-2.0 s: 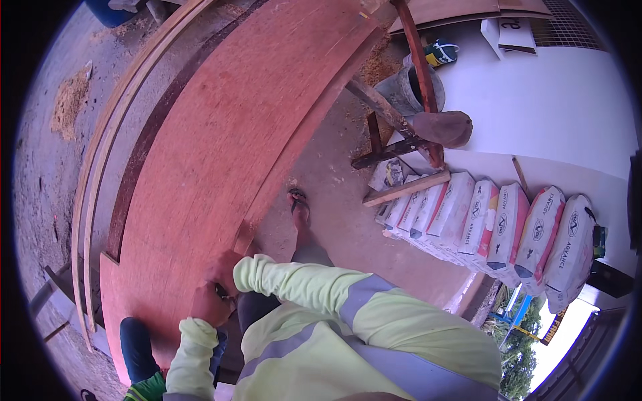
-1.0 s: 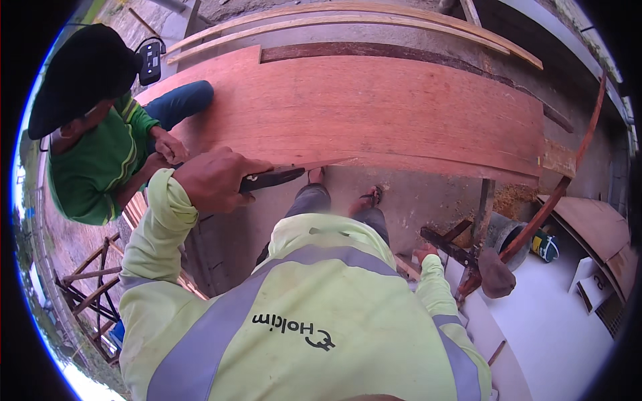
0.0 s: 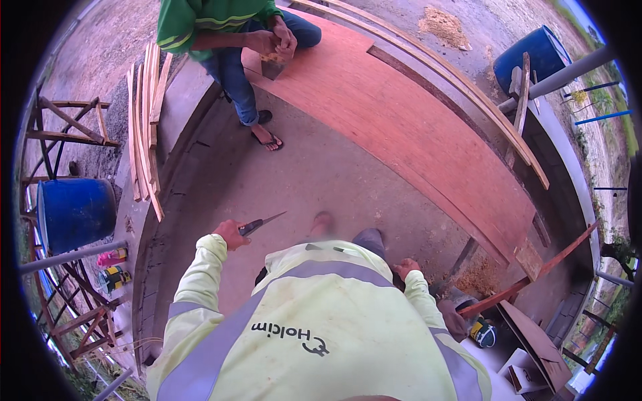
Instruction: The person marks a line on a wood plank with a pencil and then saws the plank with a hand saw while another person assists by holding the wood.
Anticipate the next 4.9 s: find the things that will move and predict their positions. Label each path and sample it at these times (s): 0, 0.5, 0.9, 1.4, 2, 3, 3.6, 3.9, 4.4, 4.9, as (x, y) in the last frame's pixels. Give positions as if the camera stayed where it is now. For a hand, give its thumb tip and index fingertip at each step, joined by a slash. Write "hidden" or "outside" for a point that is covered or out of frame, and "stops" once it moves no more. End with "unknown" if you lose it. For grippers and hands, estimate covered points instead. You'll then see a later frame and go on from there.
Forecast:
hand saw with black handle: (259, 223) (280, 247) (306, 239) (303, 259) (317, 256) (424, 189) (502, 202) (514, 215) (525, 230) (535, 218)
long reddish plywood plank: (406, 130) (406, 130) (406, 130) (406, 130) (406, 130) (406, 130) (406, 130) (470, 185) (427, 167) (429, 169)
left hand: (248, 242)/(248, 231) (277, 264)/(270, 255) (300, 263)/(292, 251) (298, 280)/(292, 274) (311, 272)/(306, 266) (380, 214)/(372, 202) (506, 214)/(487, 212) (524, 223)/(508, 220) (521, 245)/(510, 228) (530, 229)/(520, 214)
right hand: (396, 268)/(403, 263) (428, 267)/(433, 264) (435, 264)/(438, 262) (431, 261)/(434, 258) (432, 251)/(435, 247) (438, 253)/(442, 249) (502, 258)/(503, 264) (501, 256)/(496, 258) (493, 263)/(491, 263) (494, 270)/(491, 272)

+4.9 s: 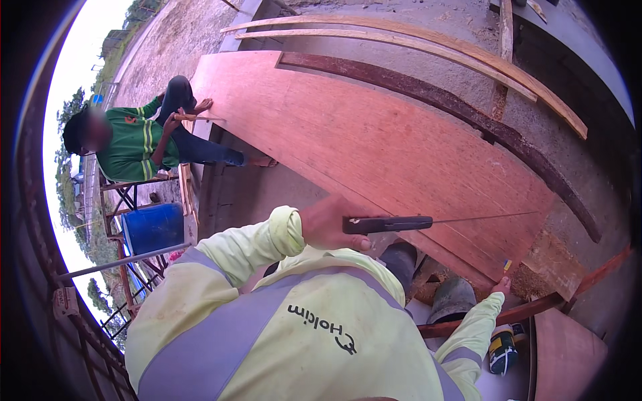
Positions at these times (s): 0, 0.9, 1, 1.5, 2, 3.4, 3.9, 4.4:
hand saw with black handle: (436, 222) (426, 240) (447, 230) (484, 268) (488, 286) (495, 275) (454, 250) (443, 249)
long reddish plywood plank: (371, 150) (374, 152) (395, 160) (420, 166) (415, 161) stops
left hand: (372, 249)/(387, 214) (383, 260)/(399, 227) (375, 251)/(389, 217) (438, 286)/(450, 242) (461, 297)/(465, 265) (459, 296)/(475, 256) (417, 224)/(415, 227) (401, 227)/(400, 212)
right hand: (508, 274)/(509, 274) (491, 279)/(493, 281) (486, 268)/(493, 275) (495, 272)/(493, 269) (495, 265)/(490, 262) (497, 267)/(492, 265) (508, 301)/(504, 290) (494, 277)/(499, 282)

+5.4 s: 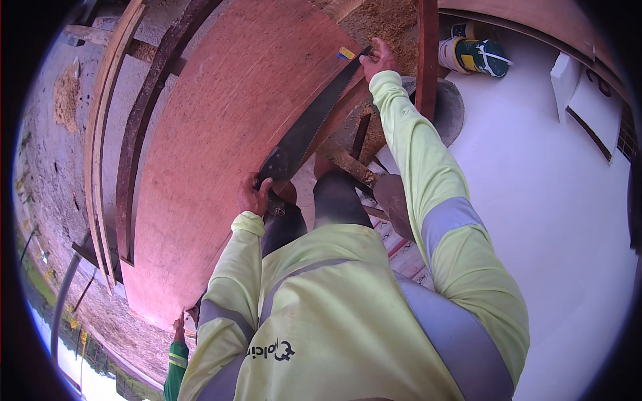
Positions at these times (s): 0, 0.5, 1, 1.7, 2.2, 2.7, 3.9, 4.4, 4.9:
left hand: (270, 181)/(259, 176) (266, 180)/(257, 178) (266, 179)/(254, 178) (264, 178)/(253, 179) (264, 178)/(254, 178) (262, 179)/(254, 180) (261, 179)/(253, 180) (266, 169)/(273, 131) (381, 110)/(369, 98)
right hand: (361, 55)/(369, 44) (345, 75)/(372, 43) (344, 75)/(372, 44) (344, 76)/(373, 46) (344, 76)/(372, 46) (347, 76)/(372, 46) (338, 83)/(369, 46) (339, 88)/(371, 49) (336, 89)/(368, 49)

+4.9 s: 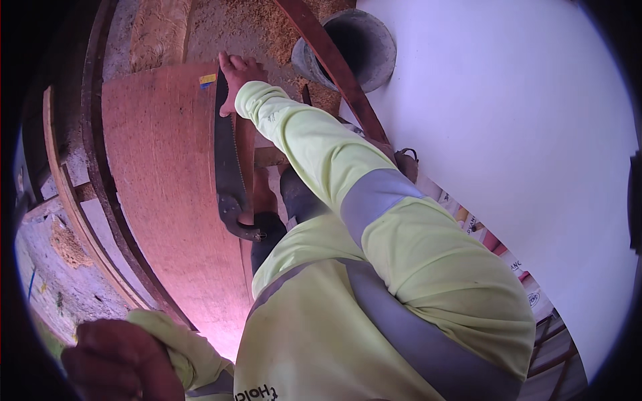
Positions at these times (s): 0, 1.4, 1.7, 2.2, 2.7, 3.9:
orange pencil: hidden (216, 114) (215, 114) (215, 172) (215, 170) hidden
left hand: (101, 318)/(107, 287) (216, 125)/(215, 130) (213, 128)/(211, 132) (212, 181)/(211, 184) (212, 178)/(213, 180) (207, 133)/(207, 134)

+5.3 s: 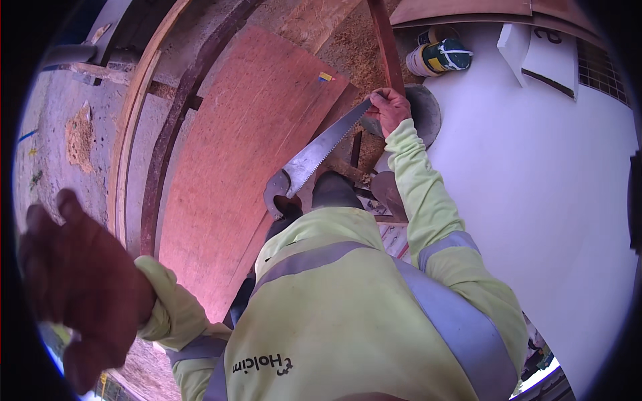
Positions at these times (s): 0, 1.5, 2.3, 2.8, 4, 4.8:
hand saw with black handle: (316, 152) (207, 252) (224, 286) (225, 287) (217, 306) (256, 222)
right hand: (374, 94)/(374, 94) (321, 75)/(316, 70) (295, 137)/(288, 129) (322, 122)/(321, 116) (325, 124)/(327, 120) (358, 165)/(361, 162)

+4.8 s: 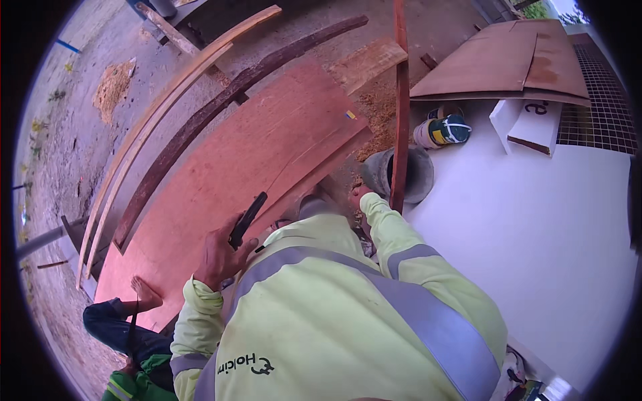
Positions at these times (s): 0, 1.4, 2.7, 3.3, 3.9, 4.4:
hand saw with black handle: (269, 188) (336, 130) (357, 114) (340, 126) (340, 125) (331, 135)
left hand: (255, 239)/(245, 215) (319, 153)/(314, 143) (343, 134)/(345, 120) (331, 141)/(334, 127) (326, 141)/(330, 126) (313, 161)/(315, 146)
right hand: (352, 199)/(354, 198) (349, 121)/(351, 125) (342, 131)/(346, 108) (328, 133)/(334, 126) (325, 134)/(329, 125) (308, 152)/(310, 146)

